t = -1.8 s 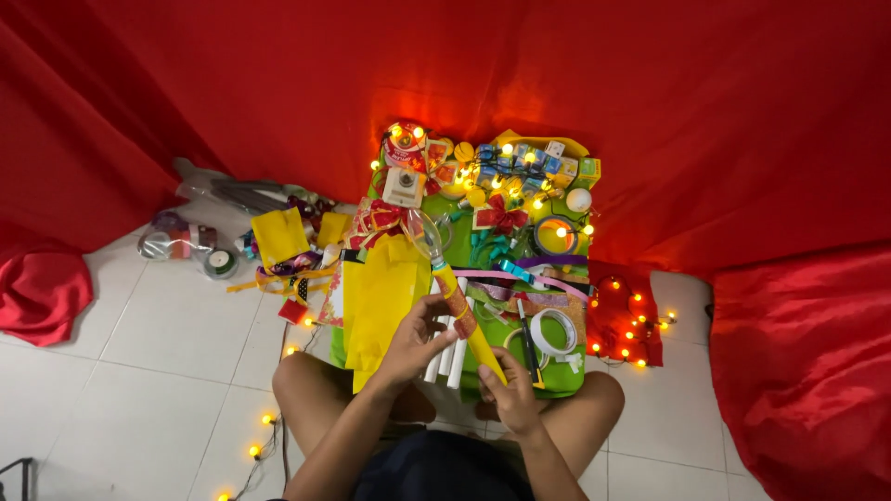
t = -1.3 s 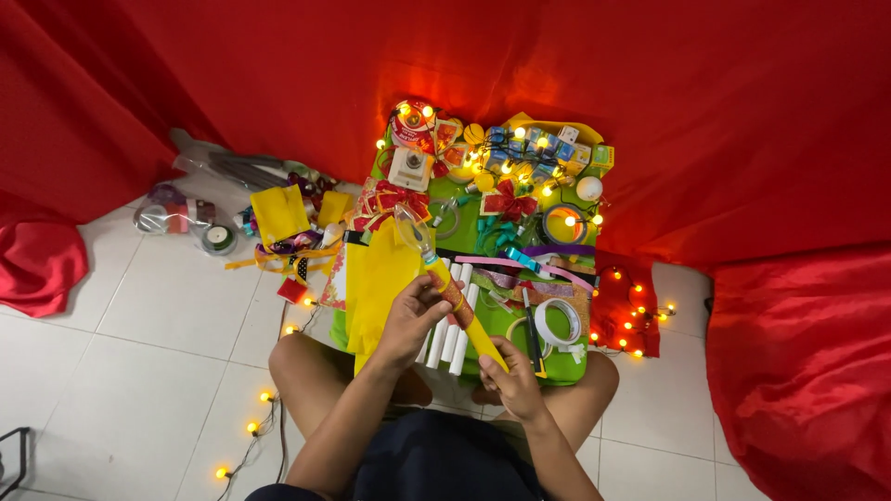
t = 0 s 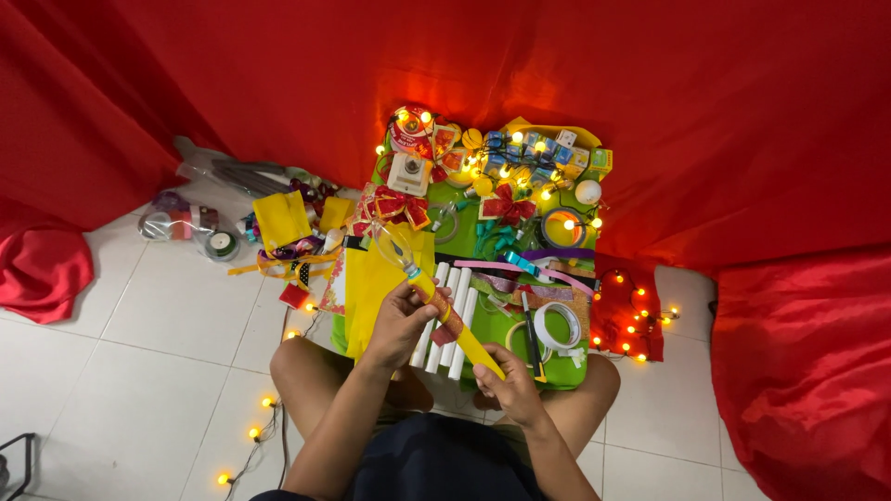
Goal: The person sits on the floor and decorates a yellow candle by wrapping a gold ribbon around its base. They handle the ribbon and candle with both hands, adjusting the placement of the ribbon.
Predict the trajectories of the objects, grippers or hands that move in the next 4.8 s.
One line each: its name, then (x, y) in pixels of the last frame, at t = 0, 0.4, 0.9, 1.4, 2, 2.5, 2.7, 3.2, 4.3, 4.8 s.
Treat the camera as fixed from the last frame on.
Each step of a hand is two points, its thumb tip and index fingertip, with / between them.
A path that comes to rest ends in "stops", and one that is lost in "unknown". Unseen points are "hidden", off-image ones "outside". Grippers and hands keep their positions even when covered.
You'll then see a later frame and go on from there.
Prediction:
yellow candle with clear bulb tip: (437, 303) (435, 308) (453, 301) (460, 293) (460, 289) (455, 293) (451, 295) (456, 286) (421, 310) (434, 325)
glittery red-gold ribbon: (445, 316) (443, 318) (453, 302) (460, 297) (461, 296) (455, 295) (451, 295) (456, 292) (422, 313) (444, 330)
left hand: (435, 308)/(437, 282) (431, 312)/(439, 293) (452, 327)/(457, 294) (459, 327)/(459, 326) (458, 321)/(458, 321) (456, 322)/(452, 322) (454, 320)/(451, 318) (435, 309)/(426, 279) (422, 306)/(425, 296) (429, 323)/(438, 309)
right hand: (476, 366)/(472, 357) (476, 369)/(468, 362) (487, 360)/(476, 359) (488, 352)/(483, 346) (488, 349)/(478, 347) (488, 352)/(474, 353) (481, 355)/(464, 355) (480, 351)/(473, 341) (477, 338)/(435, 369) (473, 329)/(454, 327)

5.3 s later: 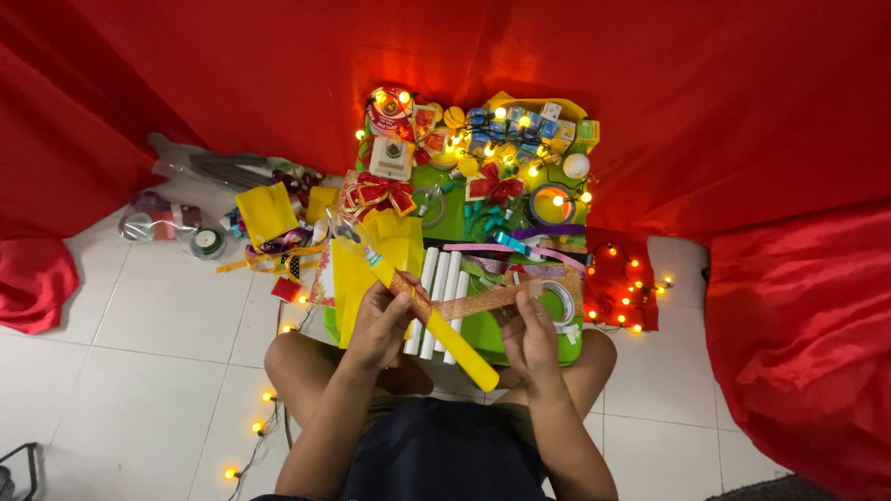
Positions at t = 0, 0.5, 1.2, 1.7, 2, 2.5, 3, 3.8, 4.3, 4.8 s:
yellow candle with clear bulb tip: (414, 302) (412, 290) (402, 308) (409, 292) (408, 284) (410, 284) (406, 281) (406, 282) (416, 282) (419, 284)
glittery red-gold ribbon: (459, 303) (450, 303) (451, 314) (455, 304) (439, 300) (440, 305) (437, 317) (429, 309) stops
left hand: (407, 296)/(415, 284) (409, 283)/(414, 271) (400, 310)/(410, 297) (405, 294)/(413, 279) (404, 281)/(406, 268) (405, 281)/(407, 270) (401, 277)/(402, 268) (412, 282)/(412, 269) (424, 282)/(421, 269) (430, 284)/(421, 272)
right hand: (522, 294)/(510, 283) (516, 324)/(513, 314) (535, 290)/(524, 282) (527, 315)/(521, 306) (488, 345)/(482, 335) (472, 351)/(466, 341) (451, 394)/(436, 368) (441, 372)/(410, 359) (456, 340)/(463, 312) (450, 324)/(455, 307)

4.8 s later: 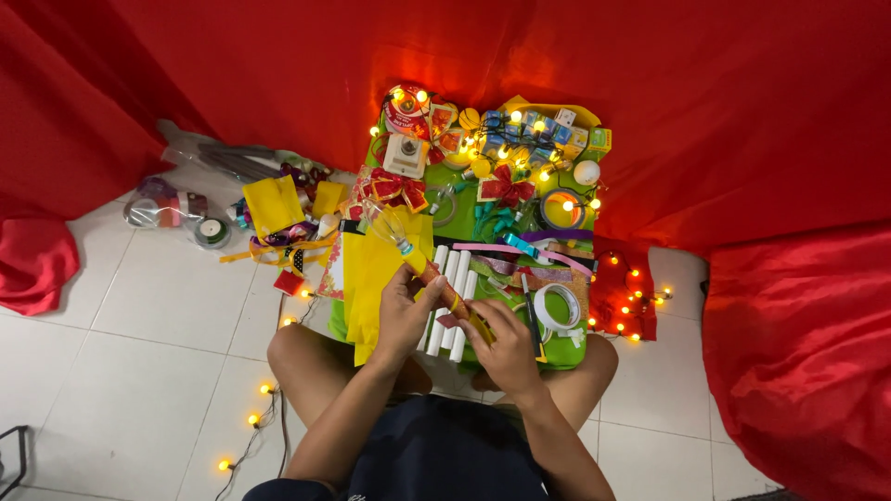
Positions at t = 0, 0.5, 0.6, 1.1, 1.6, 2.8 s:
yellow candle with clear bulb tip: (432, 278) (432, 278) (432, 278) (460, 275) stops
glittery red-gold ribbon: (447, 299) (447, 300) (446, 301) (462, 280) (467, 284) (469, 284)
left hand: (443, 279)/(433, 267) (448, 280)/(431, 272) (448, 280)/(429, 274) (473, 319)/(461, 304) (478, 331)/(467, 320) (480, 331)/(472, 330)
right hand: (462, 319)/(467, 302) (461, 321)/(461, 306) (462, 322)/(459, 307) (485, 319)/(475, 303) stops

